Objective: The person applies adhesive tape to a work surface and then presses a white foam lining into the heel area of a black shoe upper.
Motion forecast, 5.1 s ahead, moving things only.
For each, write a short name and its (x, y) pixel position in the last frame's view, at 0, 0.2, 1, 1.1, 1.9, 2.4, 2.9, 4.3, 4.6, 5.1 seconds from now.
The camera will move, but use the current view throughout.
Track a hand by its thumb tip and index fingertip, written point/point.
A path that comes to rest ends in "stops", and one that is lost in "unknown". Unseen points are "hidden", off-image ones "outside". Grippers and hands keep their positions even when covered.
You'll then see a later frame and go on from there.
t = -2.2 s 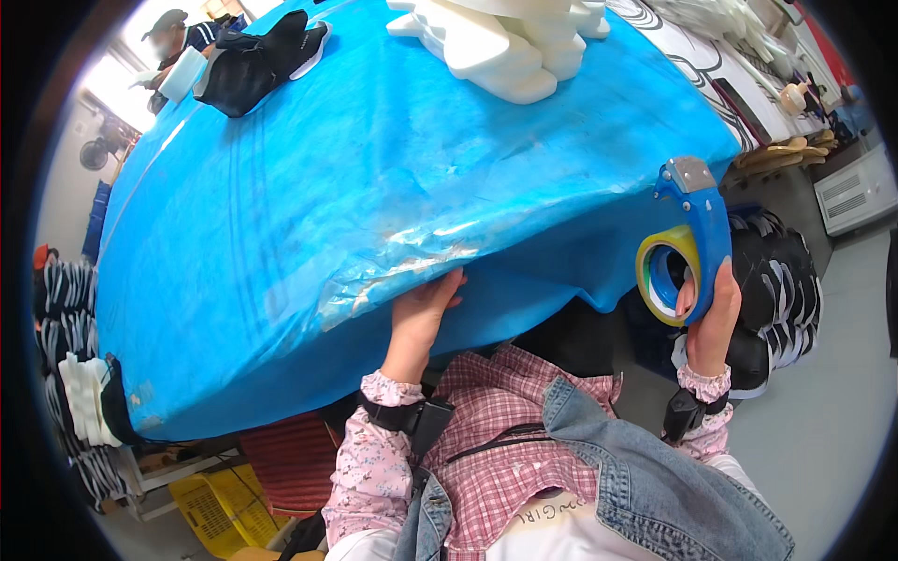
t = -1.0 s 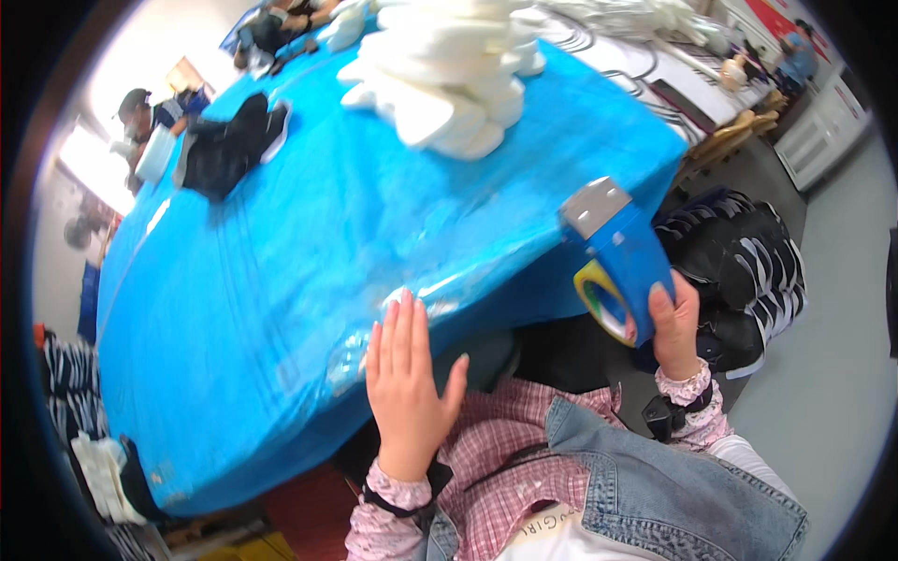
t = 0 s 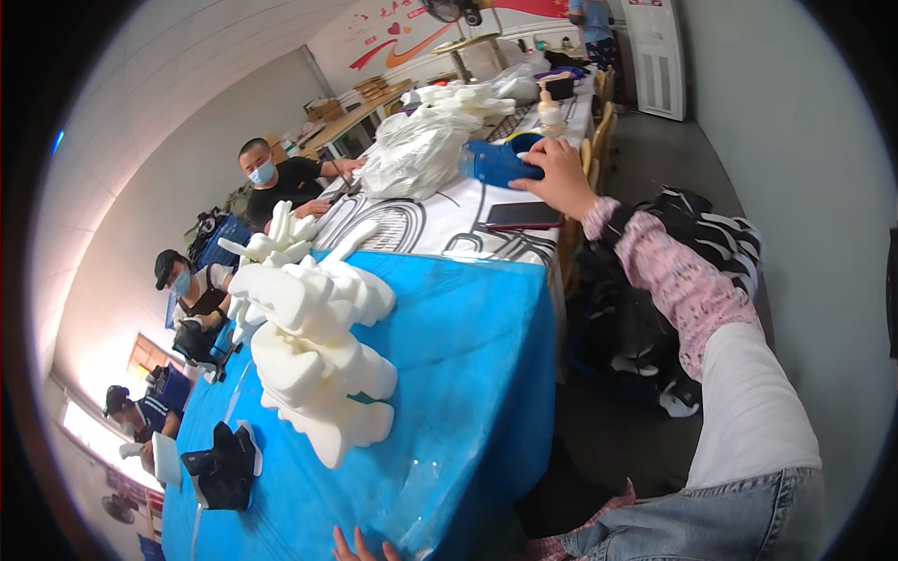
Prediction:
black shoe upper: (222, 467) (222, 467) (222, 467) (222, 467) (222, 467) (222, 467) (222, 467) (232, 465) (233, 475) (294, 541)
left hand: (390, 549)/(358, 543) (395, 553)/(361, 543) (400, 557)/(367, 544) (392, 554)/(362, 541) outside unknown
right hand: (511, 188)/(520, 164) (510, 180)/(518, 162) (469, 236)/(452, 223) (473, 379)/(451, 375) (430, 477)/(418, 468) (437, 471)/(423, 466) (436, 472)/(423, 465) (445, 488)/(425, 481) stops

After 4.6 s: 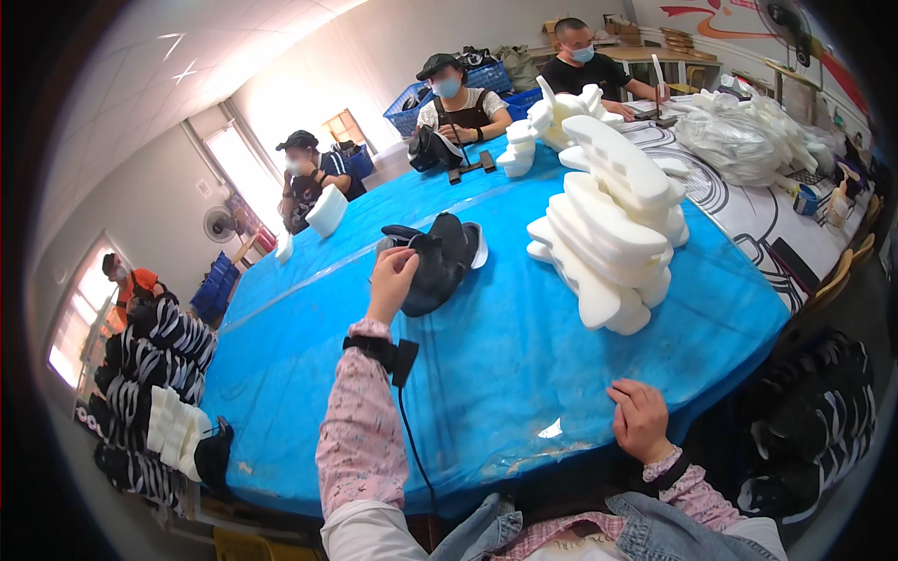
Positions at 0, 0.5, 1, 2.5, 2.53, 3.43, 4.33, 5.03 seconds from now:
black shoe upper: (435, 264) (504, 365) (510, 365) (504, 370) (505, 369) (504, 365) (482, 361) (482, 361)
white foam heel lining: hidden hidden hidden hidden hidden (626, 222) (464, 318) (458, 420)
left hand: (416, 260)/(413, 254) (432, 399)/(392, 355) (494, 416)/(423, 367) (477, 417)/(434, 353) (476, 418)/(436, 355) (466, 418)/(442, 373) (442, 419)/(343, 386) (492, 455)/(377, 378)
right hand: (619, 408)/(613, 392) (623, 406)/(617, 390) (629, 402)/(623, 388) (533, 323)/(522, 323) (530, 322)/(519, 324) (651, 216)/(644, 230) (567, 393)/(541, 346) (549, 449)/(484, 384)

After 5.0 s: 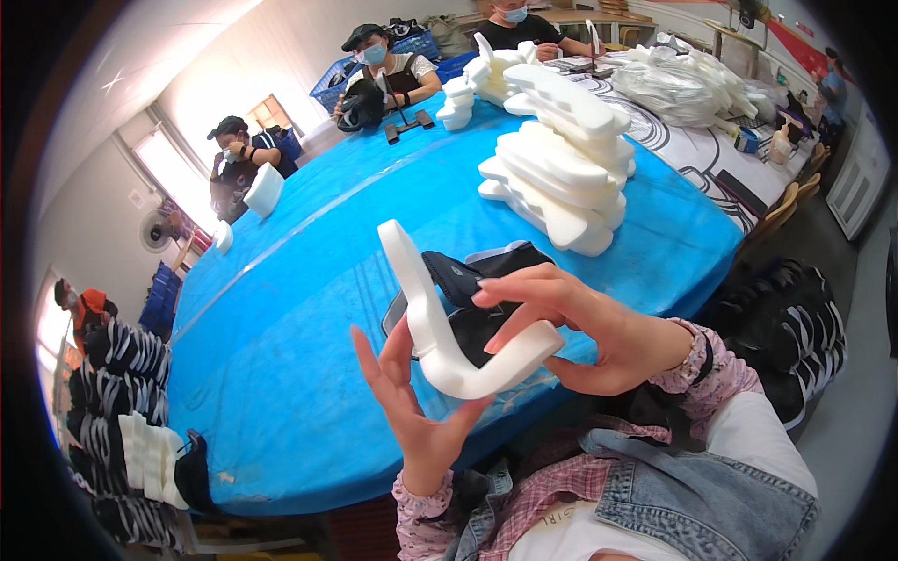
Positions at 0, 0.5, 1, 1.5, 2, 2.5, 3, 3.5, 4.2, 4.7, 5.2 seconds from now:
black shoe upper: (470, 295) (470, 295) (470, 295) (470, 295) (470, 295) (470, 295) (470, 295) (472, 324) (479, 323) (483, 321) (476, 325)
white foam heel lining: (456, 351) (456, 358) (455, 360) (453, 362) (458, 362) (455, 364) (339, 215) (423, 290) (436, 308) (433, 313) (425, 315)
left hand: (494, 388)/(354, 328) (479, 392)/(348, 337) (466, 398)/(352, 332) (467, 398)/(346, 334) (451, 394)/(344, 335) (461, 388)/(351, 339) (433, 362)/(335, 324) (462, 348)/(379, 313) unknown
right hand: (557, 363)/(488, 291) (521, 353)/(524, 312) (522, 347)/(524, 320) (521, 350)/(527, 323) (527, 367)/(510, 309) (527, 371)/(496, 308) (333, 237)/(336, 243) (435, 294)/(422, 273) (454, 296)/(444, 293) (449, 309)/(443, 304) (442, 307)/(438, 301)

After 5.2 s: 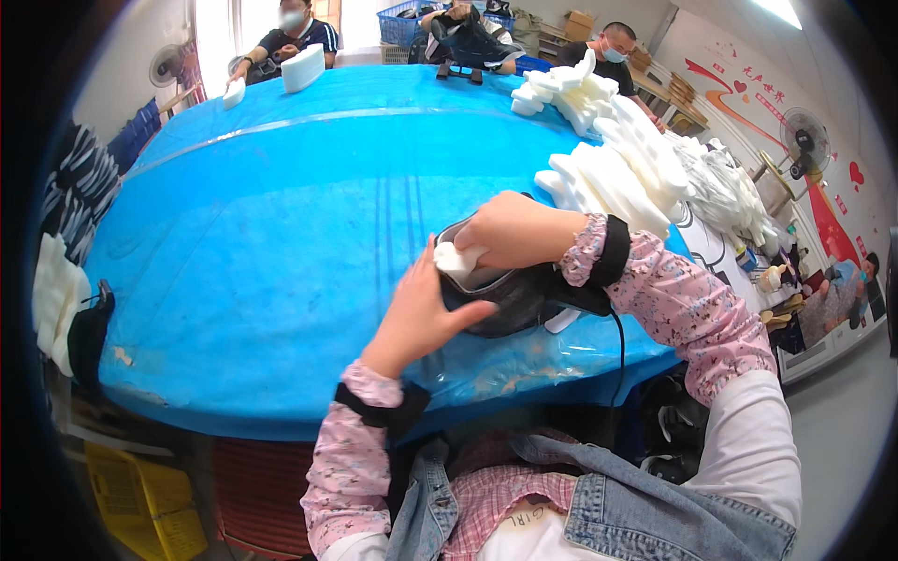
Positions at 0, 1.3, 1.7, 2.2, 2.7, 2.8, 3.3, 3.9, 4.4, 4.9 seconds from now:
black shoe upper: (508, 292) (514, 281) (514, 289) (513, 289) (513, 294) (511, 294) (510, 297) (508, 295) (517, 258) (528, 284)
white foam heel lining: (457, 258) (483, 247) (475, 253) (488, 247) (489, 255) (488, 259) (484, 257) (477, 247) (503, 308) (517, 362)
left hand: (482, 301)/(440, 249) (469, 243)/(461, 237) (462, 243)/(459, 235) (475, 251)/(455, 234) (466, 251)/(454, 240) (466, 253)/(457, 243) (464, 251)/(450, 241) (458, 249)/(444, 238) (467, 311)/(463, 295) (468, 363)/(469, 350)
right hand: (480, 259)/(478, 251) (518, 239)/(527, 230) (513, 263)/(512, 258) (521, 234)/(518, 213) (510, 244)/(510, 227) (511, 252)/(511, 234) (497, 236)/(502, 223) (485, 229)/(483, 209) (531, 283)/(530, 266) (562, 344)/(552, 324)

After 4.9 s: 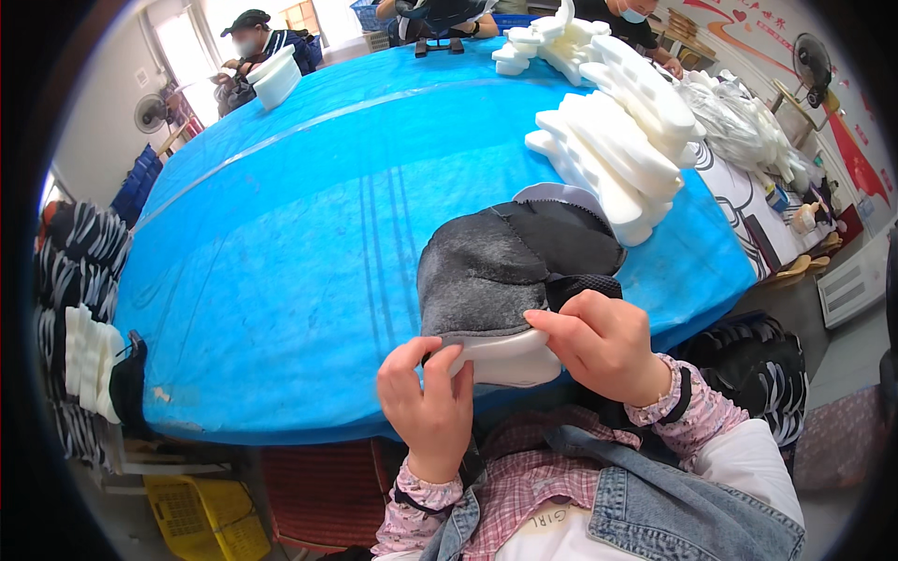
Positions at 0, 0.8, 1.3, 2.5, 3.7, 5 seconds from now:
black shoe upper: (512, 269) (515, 274) (518, 276) (489, 279) (497, 277) (482, 289)
white foam heel lining: (505, 358) (505, 363) (507, 368) (456, 234) (451, 227) (432, 240)
left hand: (461, 360)/(453, 350) (472, 362)/(459, 358) (467, 363)/(446, 372) (449, 232)/(432, 198) (429, 248)/(429, 232) (417, 287)/(421, 282)
right hand: (555, 333)/(535, 315) (549, 348)/(545, 322) (550, 332)/(565, 326) (469, 212)/(462, 184) (501, 226)/(487, 209) (493, 265)/(499, 256)

